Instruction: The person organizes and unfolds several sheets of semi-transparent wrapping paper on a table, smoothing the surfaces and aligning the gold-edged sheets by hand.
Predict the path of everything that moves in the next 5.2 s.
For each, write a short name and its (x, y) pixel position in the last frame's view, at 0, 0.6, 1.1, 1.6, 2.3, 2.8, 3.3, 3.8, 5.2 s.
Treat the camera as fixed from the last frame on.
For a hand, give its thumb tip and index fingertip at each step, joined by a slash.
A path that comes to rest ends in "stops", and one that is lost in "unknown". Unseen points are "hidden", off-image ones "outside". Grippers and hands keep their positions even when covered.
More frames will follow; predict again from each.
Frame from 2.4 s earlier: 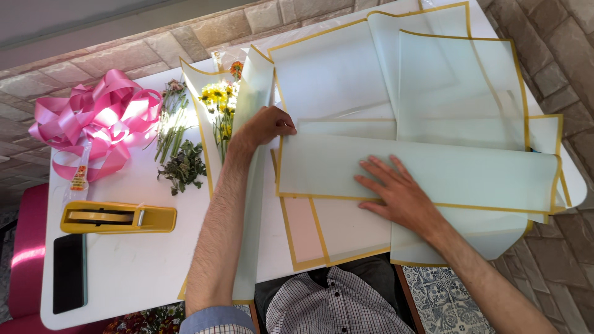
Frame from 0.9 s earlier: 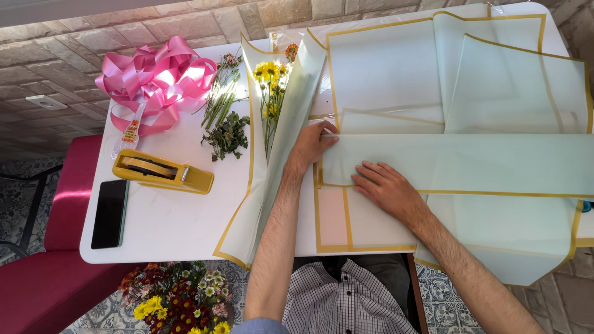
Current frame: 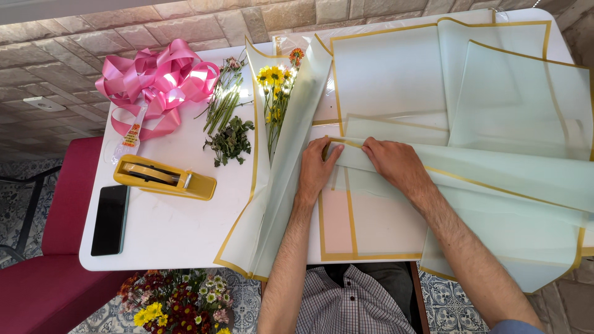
pale green gold-edged wrapping sheet, pleated into a strip: (469, 178) (466, 160) (469, 161) (469, 159) (473, 169) (472, 169) (466, 167) (459, 164) (461, 164)
left hand: (342, 146)/(335, 144) (336, 141)/(331, 138) (330, 143)/(333, 127) (359, 149)/(356, 128) (364, 156)/(363, 131) (359, 155)/(359, 132) (349, 154)/(364, 134) (363, 146)/(362, 122) (366, 147)/(364, 123)
right hand: (367, 150)/(371, 153) (361, 138)/(367, 140) (357, 135)/(364, 136) (361, 142)/(365, 132) (577, 152)/outside (590, 176)/outside (580, 155)/(575, 158) (560, 147)/(570, 154) (414, 149)/(420, 126)

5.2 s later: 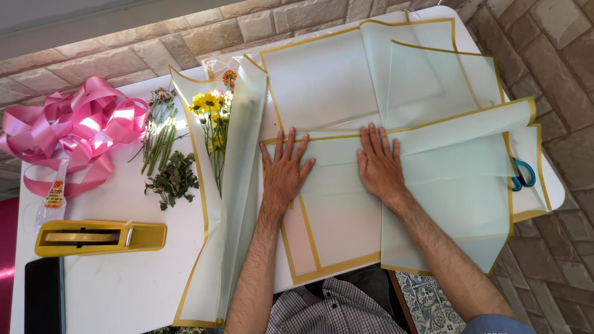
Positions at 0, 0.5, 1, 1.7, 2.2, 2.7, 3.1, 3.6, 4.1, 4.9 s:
left hand: (315, 159)/(309, 135) (314, 159)/(308, 136) (315, 159)/(310, 136) (314, 161)/(309, 137) (313, 161)/(306, 137) (313, 162)/(303, 137) (310, 162)/(303, 142) (311, 148)/(303, 153) (302, 148)/(295, 158) (290, 121)/(283, 127)
right hand: (360, 153)/(362, 129) (405, 147)/(412, 126) (423, 145)/(428, 126) (453, 137)/(456, 115) (466, 133)/(473, 113) (489, 129)/(489, 119) (504, 121)/(503, 121) (510, 114)/(512, 123) (530, 122)/(525, 131) (547, 146)/(543, 157)

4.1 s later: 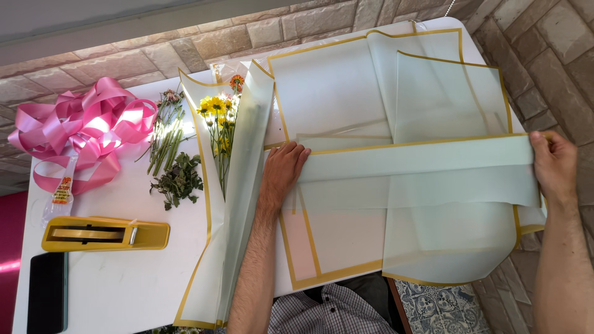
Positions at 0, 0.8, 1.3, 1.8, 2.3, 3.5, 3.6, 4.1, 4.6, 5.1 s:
pale green gold-edged wrapping sheet, pleated into a strip: (415, 173) (412, 175) (388, 172) (360, 204) (337, 195) (316, 169) (316, 167) (311, 162) (303, 155) (301, 151)
left hand: (307, 151)/(299, 161) (296, 124)/(289, 130) (280, 80)/(274, 90) (300, 89)/(293, 94) (276, 94)/(267, 94) (295, 81)/(258, 72) (302, 94)/(287, 92) (296, 100)/(288, 103) (282, 91)/(276, 96) (293, 115)/(288, 120)
right hand: (535, 132)/(530, 142) (551, 157)/(548, 168) (497, 174)/(503, 151) (294, 123)/(296, 116) (269, 111)/(276, 104) (297, 137)/(304, 128) (297, 133)/(304, 124) (293, 144)/(303, 135) (301, 200)/(314, 185) (302, 197)/(311, 182)

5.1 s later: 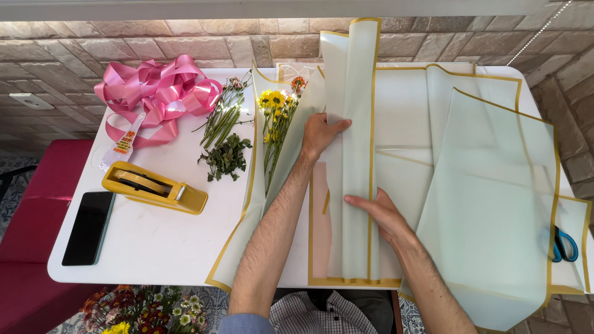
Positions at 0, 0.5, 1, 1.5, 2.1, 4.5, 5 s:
pale green gold-edged wrapping sheet, pleated into a strip: (350, 156) (346, 147) (357, 172) (370, 202) (361, 201) (393, 236) (393, 236)
pale green gold-edged wrapping sheet, folded slantwise: (488, 202) (488, 202) (488, 202) (488, 202) (488, 202) hidden (545, 70)
left hand: (350, 122)/(344, 126) (344, 115)/(337, 119) (356, 128)/(347, 129) (369, 146)/(360, 147) (362, 163)/(350, 159) (458, 197)/(452, 187) (394, 81)/(391, 84)
right hand: (344, 197)/(352, 187) (352, 216)/(353, 209) (359, 208)/(361, 199) (371, 176)/(367, 169) (369, 180)/(374, 171) unknown

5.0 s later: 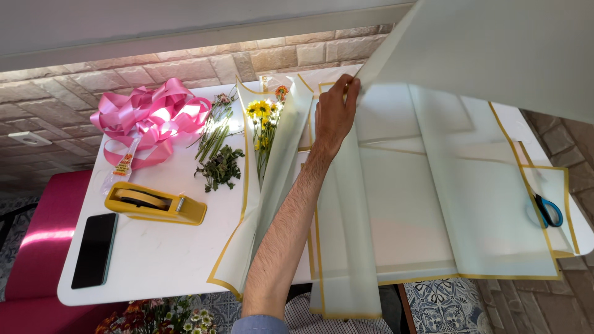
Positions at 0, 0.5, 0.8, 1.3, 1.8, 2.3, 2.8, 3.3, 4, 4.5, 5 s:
pale green gold-edged wrapping sheet, folded slantwise: (501, 56) (373, 97) (355, 135) (359, 160) (386, 173) (388, 171) (406, 178) (400, 177) (413, 195) (402, 191) (408, 202)
left hand: (362, 81)/(361, 84) (318, 88)/(329, 92) (303, 152)/(313, 149) (316, 167)/(330, 160) (326, 192)/(322, 193) (344, 208)/(347, 201) (339, 188)/(364, 176) (367, 187)/(366, 192) (358, 219)/(365, 219) (306, 204)/(305, 209) (295, 199)/(296, 200)

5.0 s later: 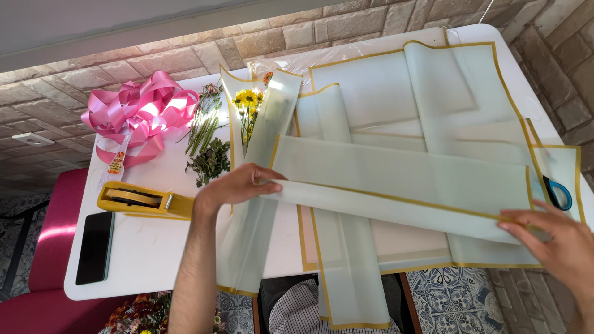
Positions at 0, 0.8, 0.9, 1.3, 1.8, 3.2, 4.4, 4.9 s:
pale green gold-edged wrapping sheet, folded slantwise: (401, 186) (394, 199) (394, 199) (394, 197) (394, 198) (398, 201) stops
left hand: (281, 187)/(284, 187) (294, 163)/(290, 159) (295, 161)/(291, 157) (293, 156)/(292, 154) (294, 160)/(291, 153) (296, 164)/(292, 159) (297, 156)/(293, 158) (294, 156)/(292, 157)
right hand: (504, 232)/(503, 221) (467, 190)/(466, 193) (467, 190)/(466, 193) (465, 190)/(463, 191) (465, 190)/(463, 188) (468, 192)/(466, 189) stops

